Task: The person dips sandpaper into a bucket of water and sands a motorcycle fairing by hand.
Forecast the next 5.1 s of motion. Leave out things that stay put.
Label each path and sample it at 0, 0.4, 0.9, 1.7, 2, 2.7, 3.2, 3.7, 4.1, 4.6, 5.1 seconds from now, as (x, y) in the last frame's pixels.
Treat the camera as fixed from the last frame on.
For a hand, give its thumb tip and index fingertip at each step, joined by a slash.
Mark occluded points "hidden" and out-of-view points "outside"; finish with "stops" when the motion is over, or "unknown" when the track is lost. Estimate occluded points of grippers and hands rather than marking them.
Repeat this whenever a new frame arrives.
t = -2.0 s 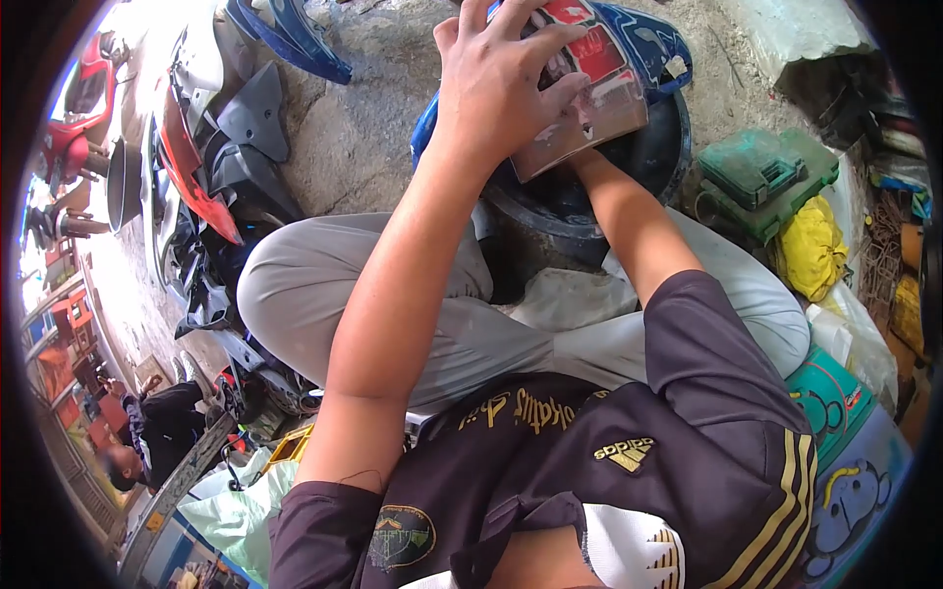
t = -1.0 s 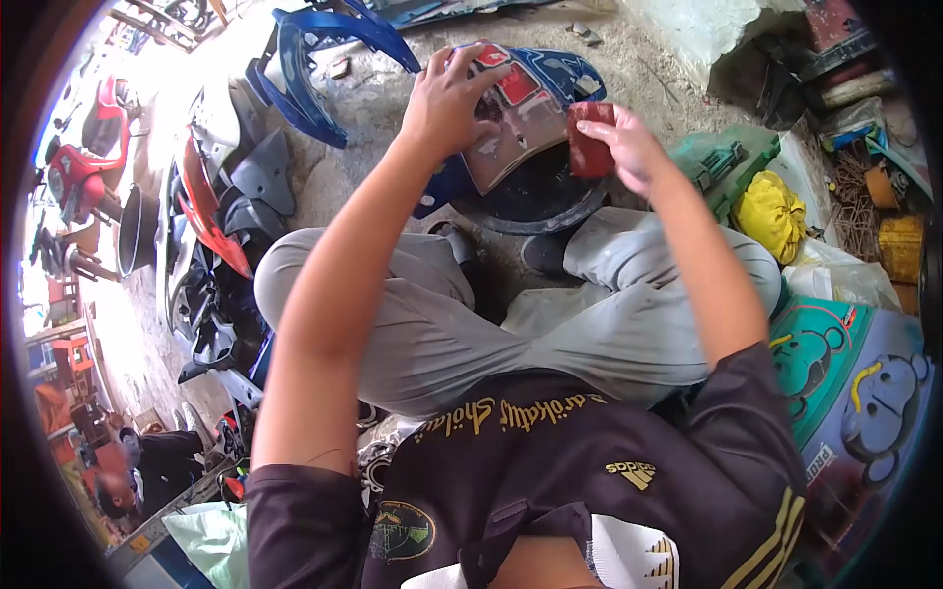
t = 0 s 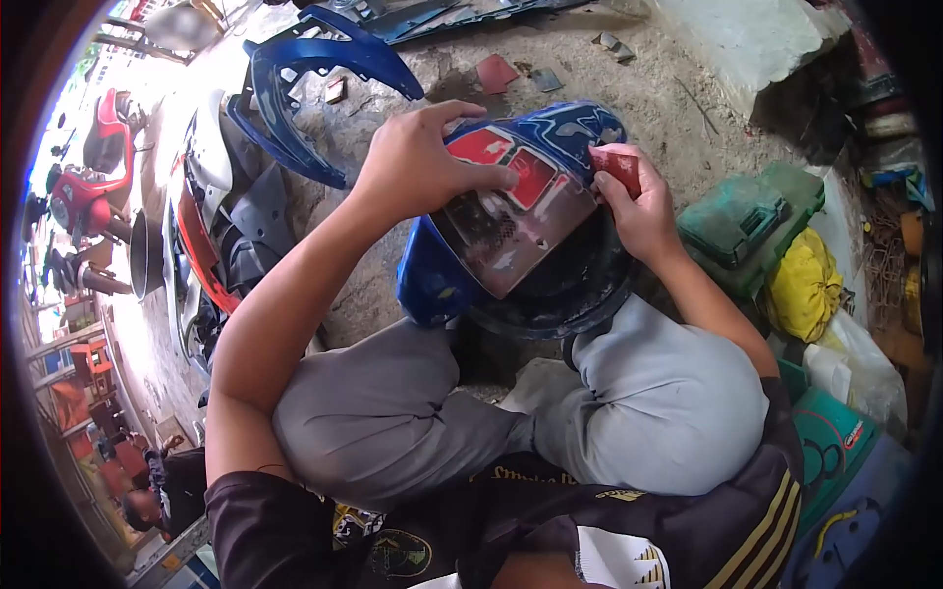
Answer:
blue motorcycle fairing with red-stickered visor: (504, 206) (485, 201) (477, 213) (480, 200) (481, 197) (483, 196) stops
red sandpaper piece with pale backing: (616, 171) (598, 185) (540, 185) (533, 161) (521, 201) (516, 217) (520, 201) (531, 175) (515, 205) (519, 204) (526, 198)
left hand: (500, 177)/(473, 116) (446, 127)/(436, 115) (456, 172)/(471, 133) (470, 213)/(484, 157) (470, 208)/(486, 155) (469, 205)/(488, 153) (466, 202)/(486, 152) (466, 203)/(486, 153) (464, 199)/(483, 146) stops
right hand: (599, 178)/(593, 154) (588, 188)/(578, 166) (554, 203)/(523, 174) (547, 188)/(531, 169) (536, 207)/(520, 192) (539, 217)/(523, 200) (540, 208)/(522, 188) (546, 179)/(534, 158) (534, 212)/(519, 195) (535, 203)/(525, 187) (542, 196)/(533, 180)

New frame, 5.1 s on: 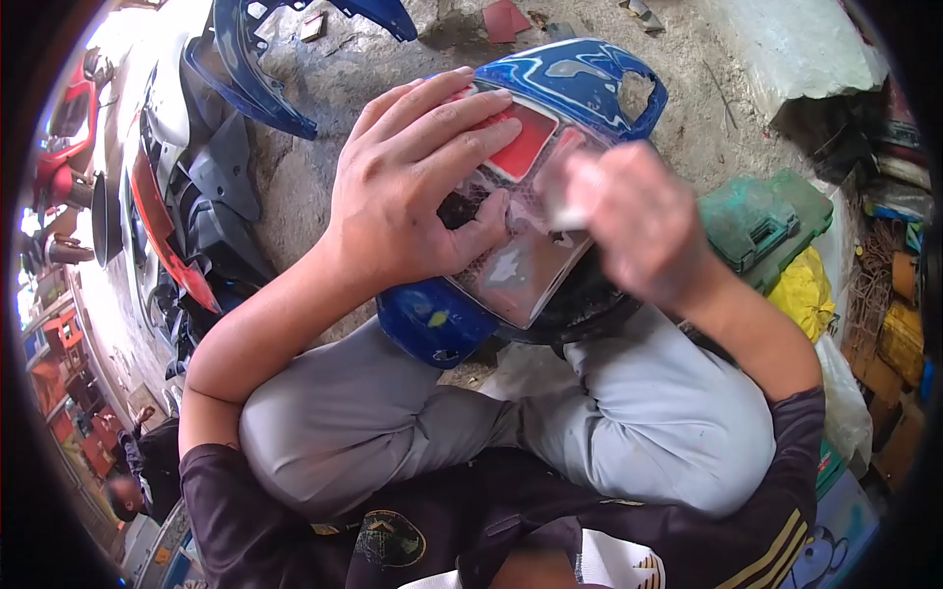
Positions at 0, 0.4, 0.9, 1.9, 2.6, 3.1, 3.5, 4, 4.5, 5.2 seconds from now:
red sandpaper piece with pale backing: (566, 206) (550, 227) (545, 245) (574, 182) (567, 191) (561, 192) (585, 166) (568, 188) (560, 199) (564, 190)
right hand: (585, 205)/(580, 186) (574, 227)/(552, 200) (559, 258)/(548, 229) (590, 193)/(579, 151) (575, 231)/(570, 210) (560, 224)/(551, 207) (578, 207)/(574, 180) (568, 221)/(557, 201) (567, 230)/(555, 214) (560, 241)/(546, 225)

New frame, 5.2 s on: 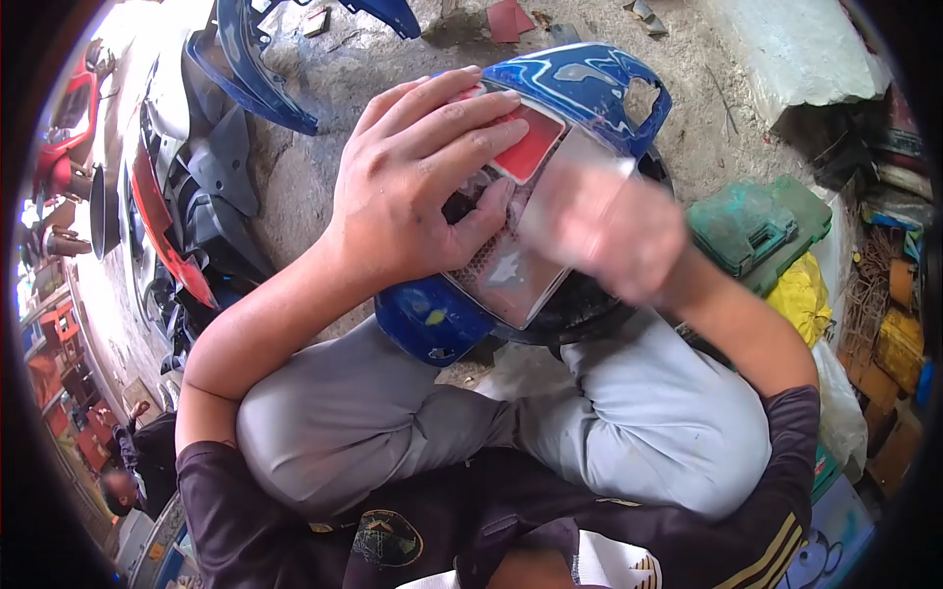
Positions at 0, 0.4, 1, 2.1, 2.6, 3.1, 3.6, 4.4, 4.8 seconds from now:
blue motorcycle fairing with red-stickered visor: (519, 196) (520, 200) (518, 196) (520, 199) (518, 199) (516, 196) (514, 194) (488, 195) (489, 195)
red sandpaper piece with pale backing: (567, 191) (596, 147) (557, 207) (616, 147) (569, 255) (587, 193) (575, 226) (529, 239) (601, 159)
right hand: (563, 243)/(549, 226) (584, 217)/(564, 207) (568, 233)/(558, 213) (597, 156)/(585, 115) (585, 239)/(561, 198) (599, 198)/(570, 166) (596, 204)/(575, 183) (543, 231)/(514, 216) (614, 155)/(588, 130)

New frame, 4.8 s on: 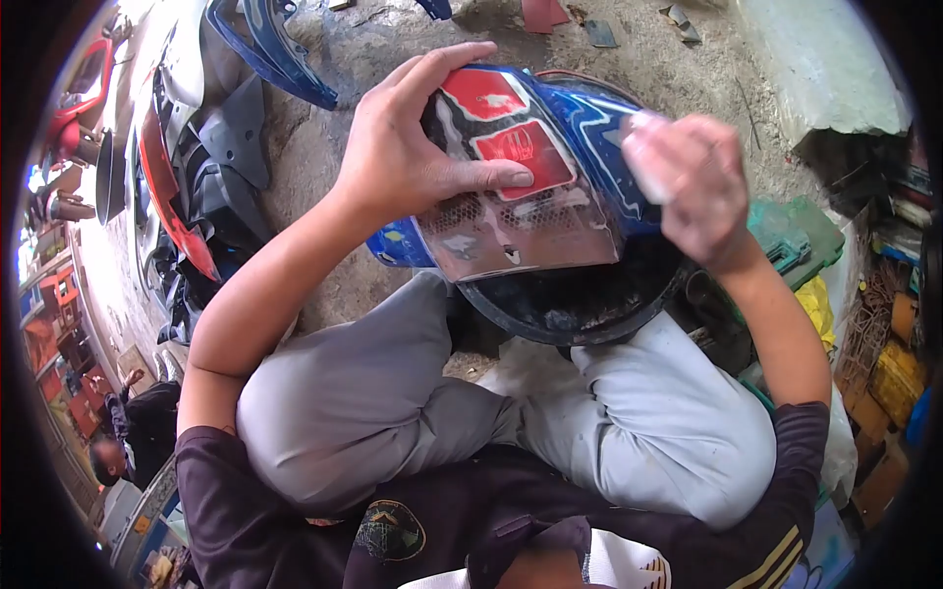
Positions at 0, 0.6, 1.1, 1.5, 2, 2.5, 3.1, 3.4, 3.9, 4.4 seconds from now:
blue motorcycle fairing with red-stickered visor: (528, 188) (533, 212) (555, 230) (535, 234) stops
red sandpaper piece with pale backing: (645, 165) (736, 230) (721, 216) (614, 261) (610, 227) (609, 253) (617, 239) (602, 281) (617, 249) (616, 224)
left hand: (518, 180)/(489, 48) (587, 152)/(576, 71) (574, 289)/(603, 156) (545, 303)/(593, 149) stops
right hand: (657, 162)/(636, 134) (724, 214)/(705, 182) (706, 226)/(692, 198) (624, 261)/(606, 233) (614, 258)/(600, 226) (621, 249)/(600, 222) (623, 269)/(598, 243) (619, 270)/(600, 238) (626, 254)/(606, 226) (619, 268)/(604, 237)

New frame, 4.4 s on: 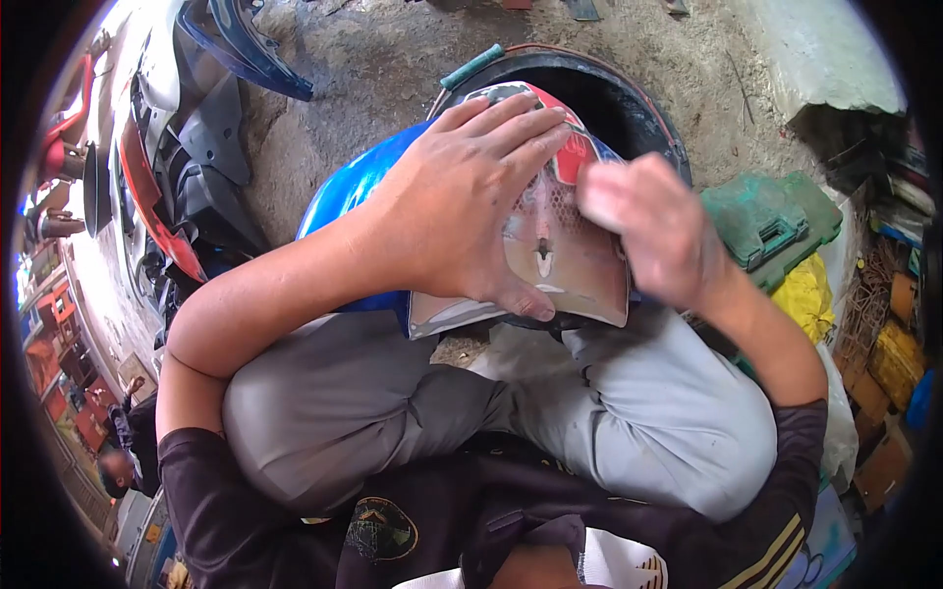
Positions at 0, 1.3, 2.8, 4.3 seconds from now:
red sandpaper piece with pale backing: (597, 203) (587, 255) (597, 210) (612, 194)
right hand: (603, 250)/(583, 217) (604, 256)/(576, 230) (601, 256)/(581, 227) (620, 233)/(597, 204)

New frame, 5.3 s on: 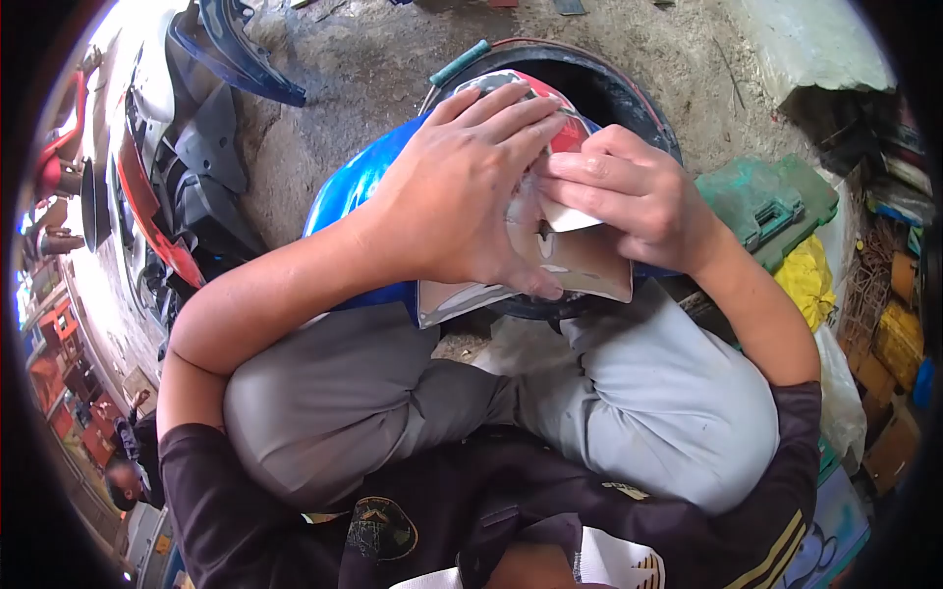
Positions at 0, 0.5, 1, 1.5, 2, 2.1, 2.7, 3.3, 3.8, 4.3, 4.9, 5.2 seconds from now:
red sandpaper piece with pale backing: (567, 209) (582, 219) (593, 246) (606, 184) (571, 249) (598, 180) (606, 225) (593, 249) (608, 183) (616, 195) (622, 193) (617, 199)
right hand: (602, 216)/(568, 188) (607, 220)/(571, 197) (610, 230)/(588, 194) (607, 225)/(585, 195) (597, 231)/(576, 205) (607, 209)/(583, 185) (614, 235)/(598, 203) (612, 226)/(597, 205) (617, 201)/(600, 176) (613, 224)/(602, 199) (629, 206)/(612, 184) (627, 213)/(604, 191)

